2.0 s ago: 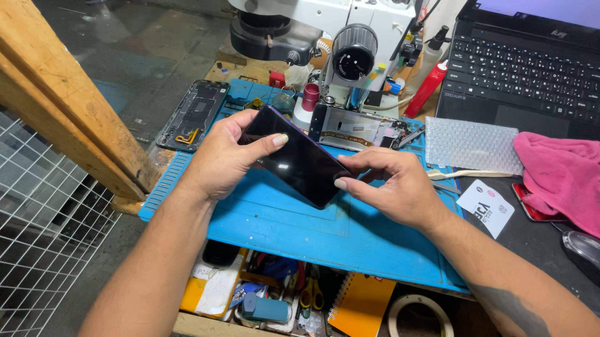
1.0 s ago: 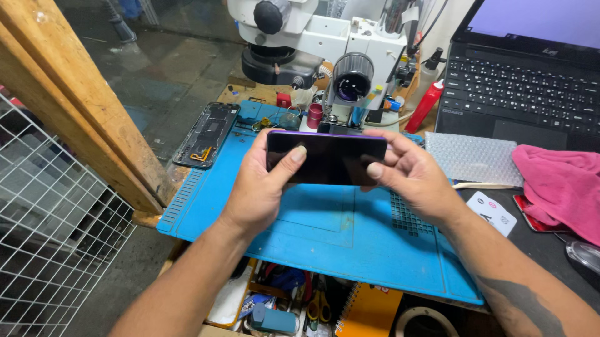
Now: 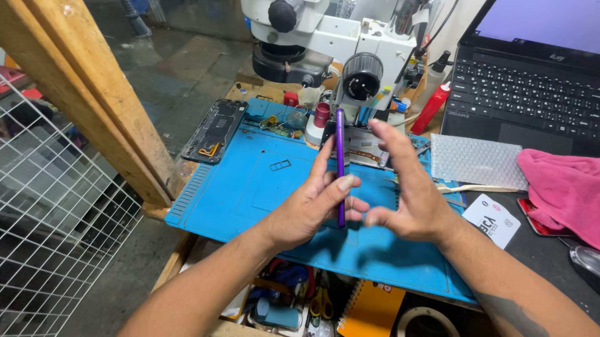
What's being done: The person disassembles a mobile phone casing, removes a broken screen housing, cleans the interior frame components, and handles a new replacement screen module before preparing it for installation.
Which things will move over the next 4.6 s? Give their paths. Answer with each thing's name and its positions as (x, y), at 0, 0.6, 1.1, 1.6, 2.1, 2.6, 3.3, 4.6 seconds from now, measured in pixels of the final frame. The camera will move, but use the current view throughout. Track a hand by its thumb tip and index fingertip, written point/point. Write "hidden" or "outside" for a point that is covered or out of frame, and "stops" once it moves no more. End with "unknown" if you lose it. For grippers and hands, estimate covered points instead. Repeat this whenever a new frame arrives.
purple smartphone: (340, 168) (351, 175) (352, 179) (350, 175) (353, 173) (355, 173) (355, 158) (358, 173)
left hand: (348, 180)/(334, 136) (353, 197)/(347, 135) (354, 206)/(353, 138) (350, 202)/(349, 136) (362, 205)/(350, 135) (365, 206)/(342, 132) (363, 205)/(353, 134) (343, 198)/(344, 169)
right hand: (364, 223)/(379, 126) (351, 237)/(357, 147) (351, 240)/(356, 158) (347, 263)/(353, 164) (334, 240)/(359, 164) (336, 241)/(364, 157) (392, 235)/(392, 145) (385, 161)/(375, 145)

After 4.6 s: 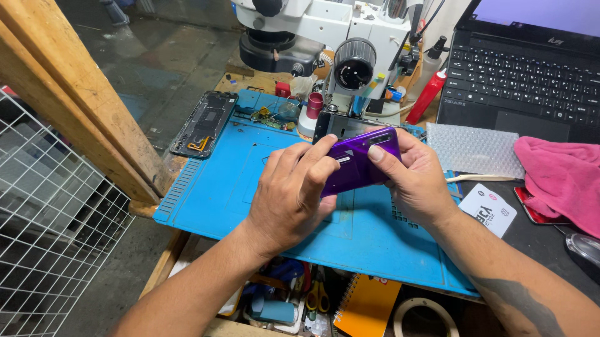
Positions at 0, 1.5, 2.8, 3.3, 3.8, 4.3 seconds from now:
purple smartphone: (349, 165) (352, 180) (362, 186) (344, 164) stops
left hand: (335, 191)/(334, 161) (333, 178)/(354, 166) (358, 226)/(366, 161) (347, 189)/(338, 130) (345, 178)/(323, 121) (340, 172)/(330, 124)
right hand: (377, 151)/(366, 135) (377, 186)/(373, 168) (386, 170)/(390, 127) (355, 205)/(381, 128) (339, 239)/(345, 141) (342, 237)/(350, 142)

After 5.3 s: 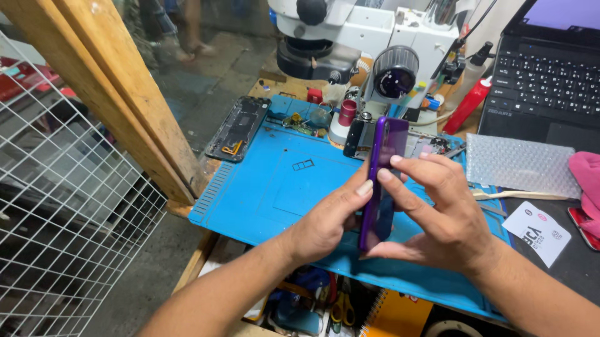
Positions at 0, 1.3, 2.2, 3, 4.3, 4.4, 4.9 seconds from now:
purple smartphone: (382, 185) (390, 209) (387, 215) (391, 220) (390, 209) (393, 211) (395, 201)
left hand: (367, 185)/(388, 151) (372, 182)/(410, 185) (373, 185)/(413, 194) (375, 190)/(414, 199) (369, 183)/(413, 200) (374, 188)/(413, 199) (371, 182)/(404, 175)
right hand: (367, 252)/(381, 177) (438, 142)/(409, 133) (423, 151)/(398, 146) (424, 172)/(404, 154) (419, 166)/(423, 136) (418, 163)/(422, 140) (450, 138)/(430, 125)

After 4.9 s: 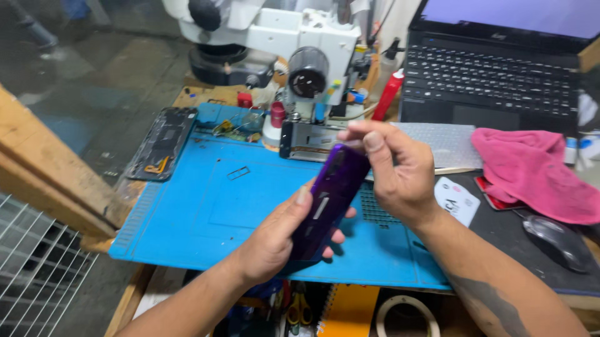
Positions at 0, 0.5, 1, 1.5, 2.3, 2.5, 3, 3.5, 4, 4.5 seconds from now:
purple smartphone: (330, 202) (327, 199) (325, 199) (324, 200) (321, 205) (321, 204) (320, 204) (320, 202) (316, 201) (304, 193)
pink cloth: (534, 173) (534, 173) (530, 172) (485, 163) (427, 203) (434, 205) (434, 203) (375, 214) (416, 201) (398, 213)
left hand: (303, 188)/(337, 175) (299, 181)/(342, 186) (297, 180)/(341, 186) (294, 184)/(337, 188) (296, 184)/(336, 191) (297, 184)/(337, 195) (293, 184)/(334, 193) (290, 184)/(333, 193) (280, 177)/(335, 185) (266, 168)/(325, 171)
right hand: (368, 136)/(351, 125) outside (547, 129)/(554, 138) (481, 122)/(496, 99) (350, 187)/(330, 168) (353, 184)/(333, 166) (348, 182)/(329, 164) (342, 184)/(325, 171) (324, 212)/(302, 197) (391, 207)/(378, 188)

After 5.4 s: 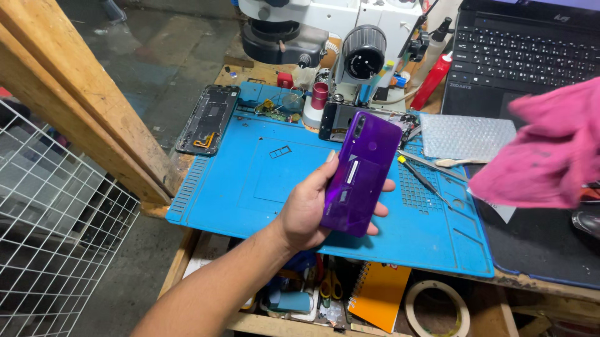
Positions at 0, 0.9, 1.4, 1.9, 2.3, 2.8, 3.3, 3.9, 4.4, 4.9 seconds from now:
purple smartphone: (361, 174) (376, 150) (379, 151) (375, 163) (378, 174) (410, 172) (386, 159) (414, 184) (380, 205) (376, 201)
left hand: (330, 152)/(381, 158) (372, 189)/(357, 129) (382, 193)/(333, 119) (347, 159)/(382, 158) (357, 165)/(384, 173) (400, 222)/(379, 145) (402, 229)/(396, 166) (391, 238)/(388, 163) (357, 244)/(366, 186) (356, 240)/(360, 177)
right hand: (529, 118)/(545, 79) (374, 195)/(357, 194) (373, 167)/(354, 157) (375, 181)/(369, 164) (397, 173)/(391, 174) (419, 187)/(416, 167) (384, 194)/(399, 109) (420, 232)/(443, 115) (402, 244)/(418, 157) (417, 254)/(429, 163)

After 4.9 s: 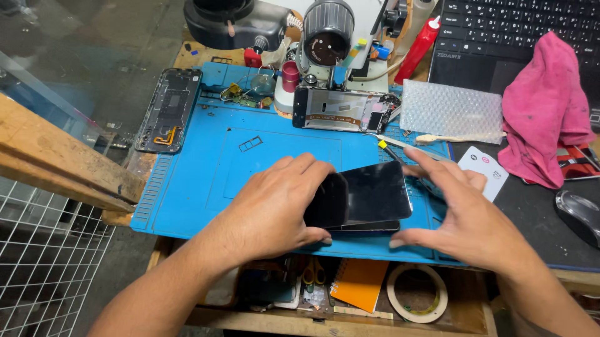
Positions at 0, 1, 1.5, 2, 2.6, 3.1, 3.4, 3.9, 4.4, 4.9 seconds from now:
purple smartphone: (347, 199) (342, 209) (332, 209) (319, 207) (331, 205) (329, 206) (330, 204) (330, 205) (326, 206) (322, 206)
pink cloth: (544, 110) (544, 110) (544, 110) (544, 110) (544, 110) (544, 110) (544, 110) (538, 117) (494, 137) (448, 158)
left hand: (326, 243)/(329, 174) (316, 243)/(306, 167) (301, 242)/(291, 165) (298, 243)/(291, 157) (300, 238)/(292, 182) (300, 239)/(294, 184) (301, 237)/(294, 180) (301, 238)/(293, 165) (297, 238)/(290, 181) (294, 236)/(288, 161)
right hand: (395, 248)/(409, 149) (380, 235)/(375, 186) (360, 235)/(350, 185) (334, 233)/(322, 185) (383, 232)/(373, 182) (404, 235)/(400, 189) (528, 163)/(521, 158) (528, 103)/(525, 87) unknown

